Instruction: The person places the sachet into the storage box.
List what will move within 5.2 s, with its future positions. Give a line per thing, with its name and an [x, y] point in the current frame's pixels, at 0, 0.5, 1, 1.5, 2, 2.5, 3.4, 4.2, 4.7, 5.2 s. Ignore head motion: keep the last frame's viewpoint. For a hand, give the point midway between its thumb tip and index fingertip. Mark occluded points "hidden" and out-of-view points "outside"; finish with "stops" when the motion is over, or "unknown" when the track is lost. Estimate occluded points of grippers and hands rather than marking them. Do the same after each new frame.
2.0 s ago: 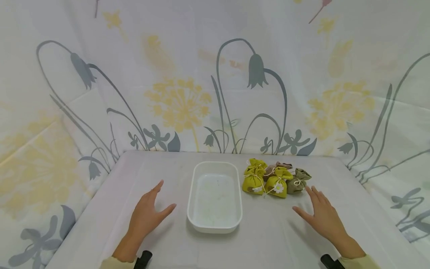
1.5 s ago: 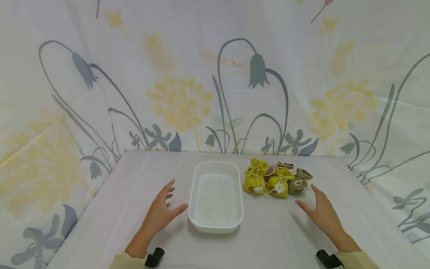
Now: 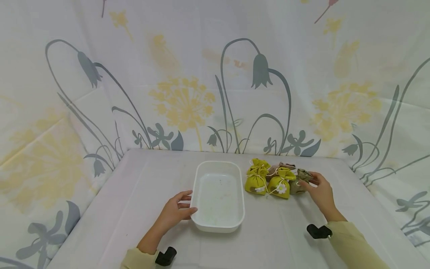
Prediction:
olive-gray drawstring sachet: [300, 182] [299, 183] [301, 187] [302, 197] [291, 198] [275, 194] [242, 181] [219, 173] [209, 171] [209, 172]
right hand: [304, 175] [306, 176] [309, 180] [311, 186] [302, 187] [284, 182] [250, 168] [224, 159] [214, 159] [213, 160]

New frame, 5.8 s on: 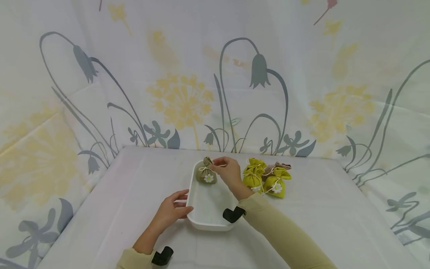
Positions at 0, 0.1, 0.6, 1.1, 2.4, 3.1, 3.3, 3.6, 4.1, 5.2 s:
yellow drawstring sachet: [275, 184] [275, 184] [275, 184] [275, 184] [275, 184] [275, 184] [275, 184] [275, 184] [275, 185] [271, 192]
right hand: [214, 164] [214, 166] [218, 177] [229, 187] [270, 197] [284, 188] [285, 185] [287, 181] [288, 175] [279, 181]

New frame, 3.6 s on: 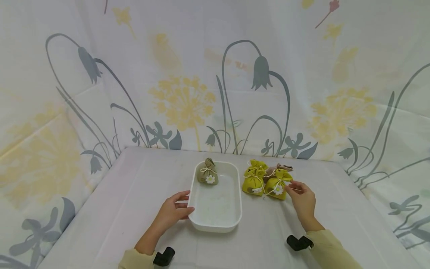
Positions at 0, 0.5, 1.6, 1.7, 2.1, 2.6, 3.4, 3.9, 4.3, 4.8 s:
yellow drawstring sachet: [277, 185] [277, 185] [274, 192] [274, 194] [273, 198] [268, 194] [254, 186] [240, 181] [230, 180] [216, 180]
right hand: [288, 183] [289, 177] [281, 183] [281, 184] [282, 185] [279, 183] [264, 173] [249, 168] [237, 167] [223, 168]

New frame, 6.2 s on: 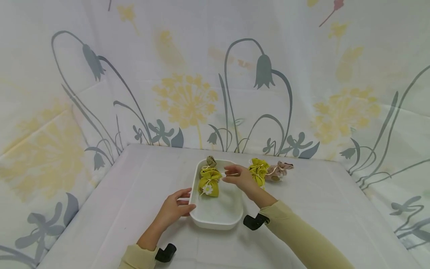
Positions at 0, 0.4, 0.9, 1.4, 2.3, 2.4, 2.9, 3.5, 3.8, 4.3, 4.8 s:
dusty pink drawstring sachet: [278, 172] [278, 172] [278, 172] [278, 172] [278, 172] [278, 172] [277, 171] [276, 176] [276, 179] [278, 181] [276, 185]
right hand: [226, 173] [238, 181] [257, 187] [274, 184] [292, 171] [294, 170] [290, 164] [285, 166] [285, 168] [288, 169] [287, 174]

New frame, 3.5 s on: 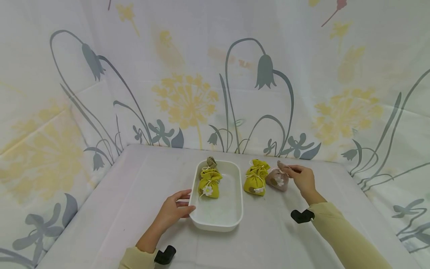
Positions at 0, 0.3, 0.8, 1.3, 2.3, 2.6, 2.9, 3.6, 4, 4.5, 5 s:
dusty pink drawstring sachet: [277, 178] [278, 182] [280, 184] [278, 188] [253, 188] [242, 189] [231, 190] [206, 198] stops
right hand: [286, 167] [286, 169] [289, 171] [288, 176] [263, 176] [251, 176] [239, 177] [212, 185] [210, 188] [216, 188] [228, 186]

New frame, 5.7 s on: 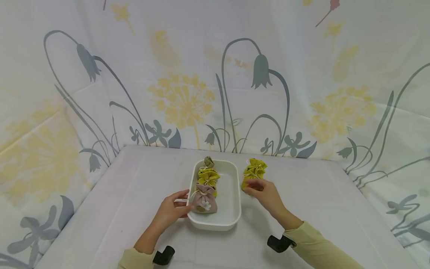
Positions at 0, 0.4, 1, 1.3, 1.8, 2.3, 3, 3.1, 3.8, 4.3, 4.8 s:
yellow drawstring sachet: [251, 178] [251, 178] [251, 178] [251, 178] [251, 182] [251, 183] [251, 179] [250, 177] [242, 169] [230, 169] [225, 169]
right hand: [246, 185] [254, 182] [263, 174] [262, 171] [258, 174] [258, 175] [259, 168] [259, 167] [251, 157] [239, 157] [232, 159]

